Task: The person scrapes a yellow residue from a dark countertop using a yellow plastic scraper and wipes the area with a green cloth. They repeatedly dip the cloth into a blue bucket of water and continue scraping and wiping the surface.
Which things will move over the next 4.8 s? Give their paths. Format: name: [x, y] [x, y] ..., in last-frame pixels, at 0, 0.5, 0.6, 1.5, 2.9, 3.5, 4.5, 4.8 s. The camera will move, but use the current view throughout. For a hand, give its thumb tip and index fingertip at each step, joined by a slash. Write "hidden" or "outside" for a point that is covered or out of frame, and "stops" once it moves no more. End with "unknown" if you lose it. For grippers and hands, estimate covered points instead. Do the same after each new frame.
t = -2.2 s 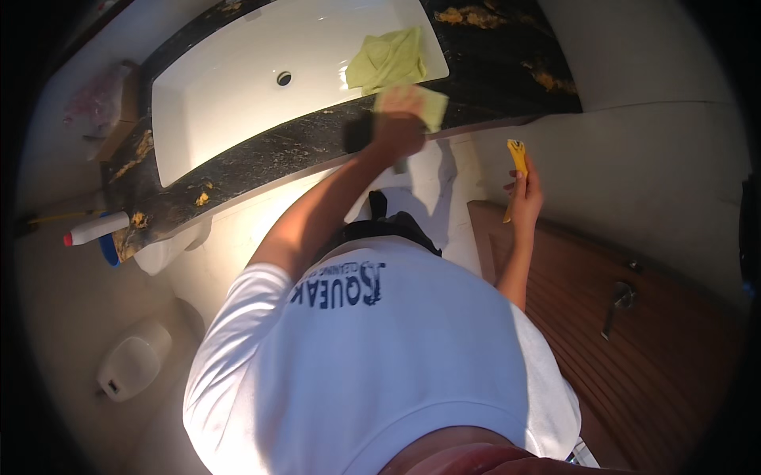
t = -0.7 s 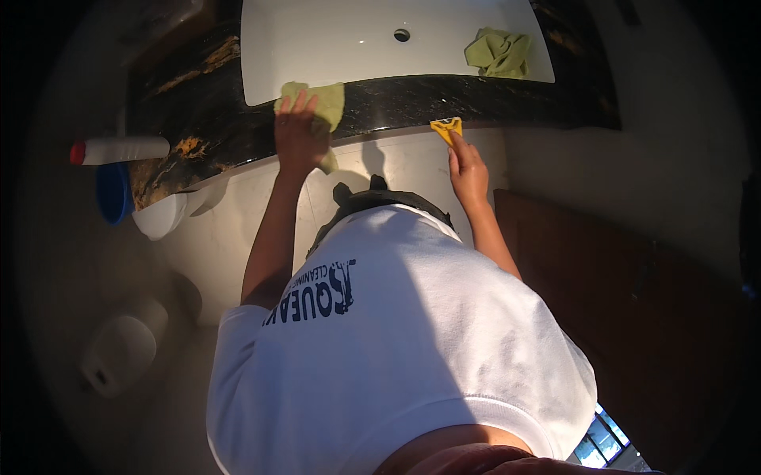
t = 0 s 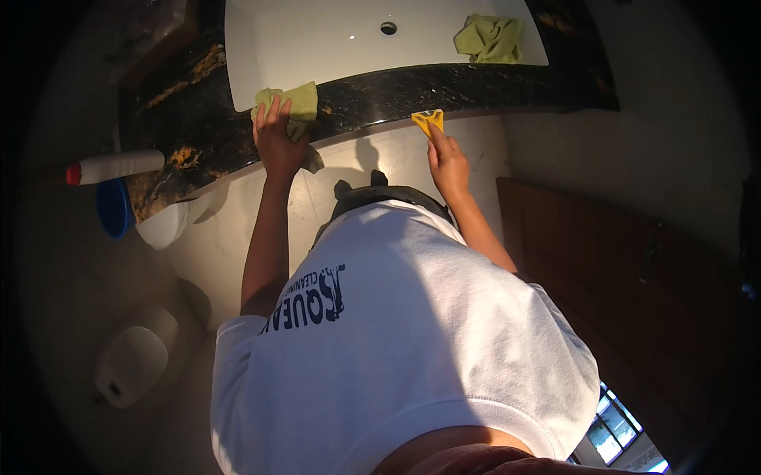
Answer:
light green cloth: [290, 107] [285, 105] [285, 105] [279, 104] [268, 101] [263, 101] [264, 101] [257, 102]
yellow plastic scraper: [430, 125] [421, 117] [420, 114] [399, 109] [396, 102] [406, 99] [421, 96] [429, 96]
left hand: [302, 128]/[290, 99] [297, 128]/[284, 99] [297, 128]/[284, 99] [289, 125]/[276, 96] [280, 122]/[265, 95] [275, 125]/[261, 95] [274, 125]/[263, 97] [252, 117]/[248, 100]
right hand: [429, 144]/[430, 124] [421, 135]/[420, 117] [421, 134]/[420, 116] [398, 127]/[398, 111] [394, 125]/[395, 106] [405, 119]/[406, 103] [419, 112]/[423, 95] [427, 111]/[429, 96]

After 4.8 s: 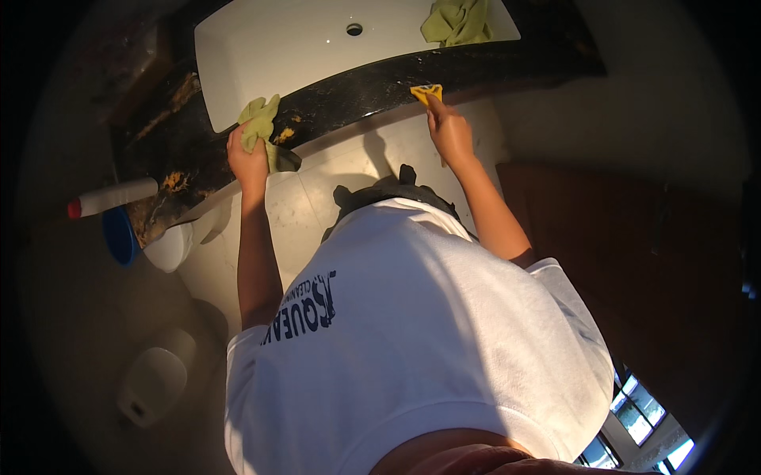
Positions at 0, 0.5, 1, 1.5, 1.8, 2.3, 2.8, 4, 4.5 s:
light green cloth: [260, 122] [304, 105] [304, 105] [298, 109] [419, 65] [422, 84] [218, 195] [240, 126] [240, 125]
yellow plastic scraper: [429, 97] [439, 98] [444, 98] [445, 94] [476, 143] [496, 134] [402, 118] [378, 121] [370, 122]
left hand: [257, 138]/[251, 122] [309, 128]/[299, 100] [312, 127]/[301, 101] [301, 118]/[291, 103] [420, 82]/[418, 55] [414, 105]/[422, 75] [210, 204]/[206, 185] [248, 139]/[230, 121] [246, 136]/[230, 120]
right hand: [429, 113]/[429, 98] [441, 114]/[439, 98] [444, 116]/[443, 99] [446, 111]/[445, 95] [478, 149]/[477, 134] [497, 141]/[497, 127] [409, 135]/[402, 116] [381, 137]/[377, 119] [374, 138]/[369, 121]

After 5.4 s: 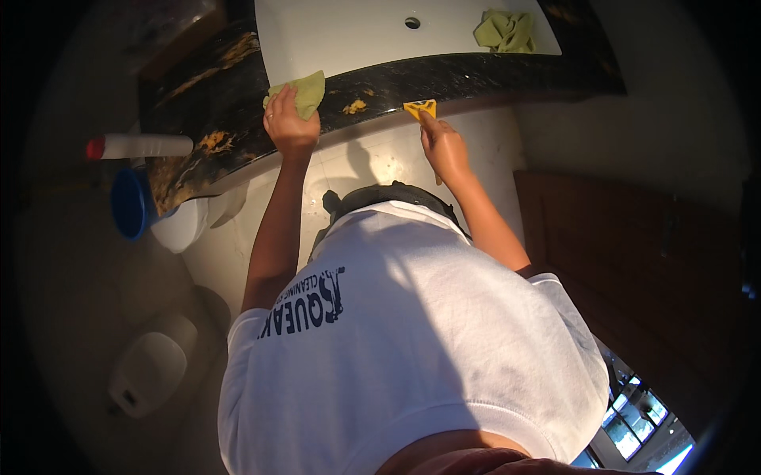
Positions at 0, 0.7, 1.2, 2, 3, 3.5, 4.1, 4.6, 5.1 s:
yellow plastic scraper: [422, 113] [409, 112] [397, 114] [381, 120] [339, 105] [352, 134] [347, 129] [346, 132] [341, 127]
left hand: [309, 109]/[295, 87] [312, 108]/[297, 86] [314, 107]/[298, 87] [315, 107]/[301, 85] [303, 123]/[287, 99] unknown
right hand: [423, 129]/[422, 112] [410, 131]/[409, 115] [397, 128]/[394, 109] [382, 136]/[379, 118] [344, 124]/[339, 105] [360, 152]/[353, 134] [352, 148]/[347, 131] [351, 153]/[345, 134] [346, 148]/[340, 130]

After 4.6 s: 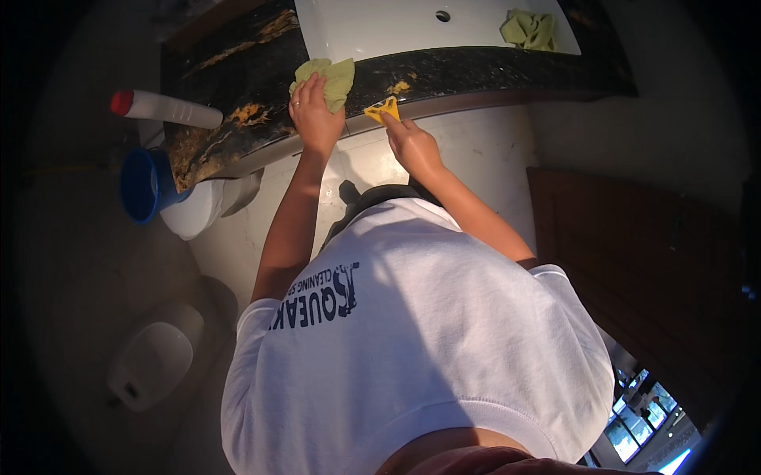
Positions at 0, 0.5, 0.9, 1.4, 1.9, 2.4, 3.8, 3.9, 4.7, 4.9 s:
light green cloth: [329, 82] [329, 82] [321, 82] [485, 79] [271, 130] [275, 99] [500, 68] [491, 67] [294, 92] [293, 91]
yellow plastic scraper: [385, 113] [381, 108] [412, 141] [505, 153] [417, 112] [386, 87] [509, 174] [508, 173] [473, 82] [469, 77]
left hand: [338, 101]/[325, 78] [336, 102]/[322, 77] [325, 92]/[309, 68] [475, 89]/[482, 68] [263, 152]/[259, 128] [284, 128]/[268, 97] [499, 87]/[500, 59] [489, 88]/[489, 59] [303, 108]/[285, 90] [302, 106]/[286, 89]
right hand: [389, 134]/[384, 115] [385, 129]/[380, 110] [416, 158]/[410, 143] [507, 158]/[508, 146] [424, 130]/[417, 112] [388, 109]/[387, 88] [509, 171]/[508, 161] [508, 171]/[508, 161] [471, 92]/[471, 76] [469, 90]/[468, 76]

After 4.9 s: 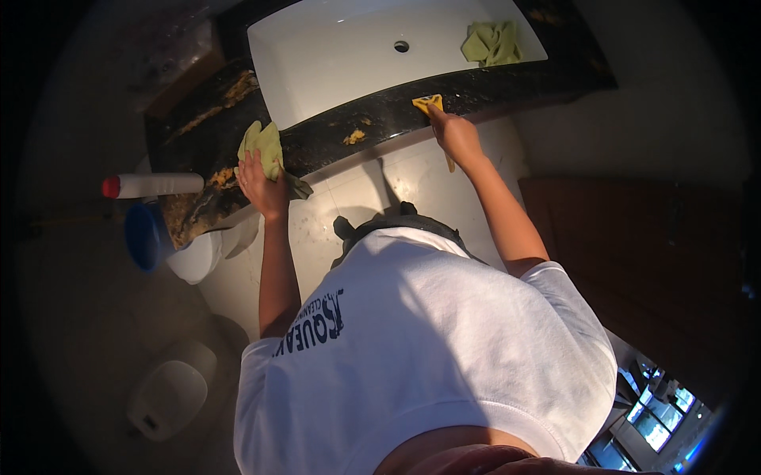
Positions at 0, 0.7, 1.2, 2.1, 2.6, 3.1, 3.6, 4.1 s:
light green cloth: [264, 148] [264, 149] [265, 149] [267, 150] [366, 109] [438, 99] [432, 96] [259, 167]
yellow plastic scraper: [430, 108] [418, 104] [417, 104] [420, 99] [421, 94] [478, 117] [505, 132] [391, 140]
left hand: [275, 162]/[257, 148] [275, 162]/[257, 149] [277, 162]/[259, 148] [273, 160]/[260, 154] [363, 124]/[348, 112] [438, 117]/[434, 94] [436, 107]/[425, 77] [276, 186]/[254, 165]
right hand: [432, 121]/[430, 107] [422, 118]/[418, 104] [421, 115]/[415, 100] [423, 110]/[419, 97] [428, 111]/[421, 96] [481, 132]/[480, 114] [506, 139]/[508, 123] [402, 155]/[394, 137]

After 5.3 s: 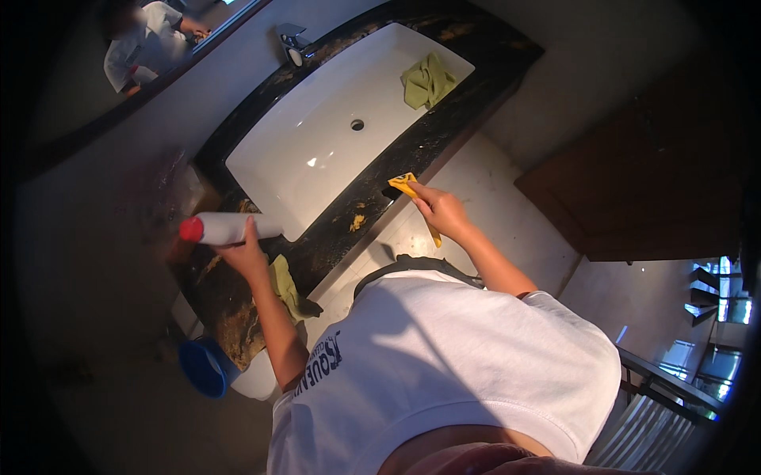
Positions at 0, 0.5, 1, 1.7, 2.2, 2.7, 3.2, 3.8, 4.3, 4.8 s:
light green cloth: [287, 289] [287, 289] [287, 289] [293, 250] [195, 307] [237, 262] [182, 307] [182, 310] [184, 311] [166, 369]
yellow plastic scraper: [409, 190] [429, 178] [424, 160] [382, 182] [296, 273] [278, 261] [286, 281] [298, 290] [285, 283] [292, 275]
white bottle with red cap: [228, 228] [295, 170] [305, 169] stops
left hand: [250, 218]/[215, 222] [318, 175]/[282, 168] [295, 242]/[267, 233] [335, 243]/[312, 225] [229, 282]/[209, 274] [285, 251]/[268, 230] [213, 284]/[196, 281] [215, 283]/[197, 278] [225, 281]/[201, 273] [178, 355]/[180, 349]
right hand: [415, 200]/[410, 182] [434, 190]/[431, 173] [429, 168]/[422, 153] [388, 188]/[378, 171] [303, 279]/[292, 263] [284, 267]/[272, 251] [302, 291]/[285, 272] [318, 307]/[298, 289] [307, 299]/[288, 281] [311, 290]/[294, 269]

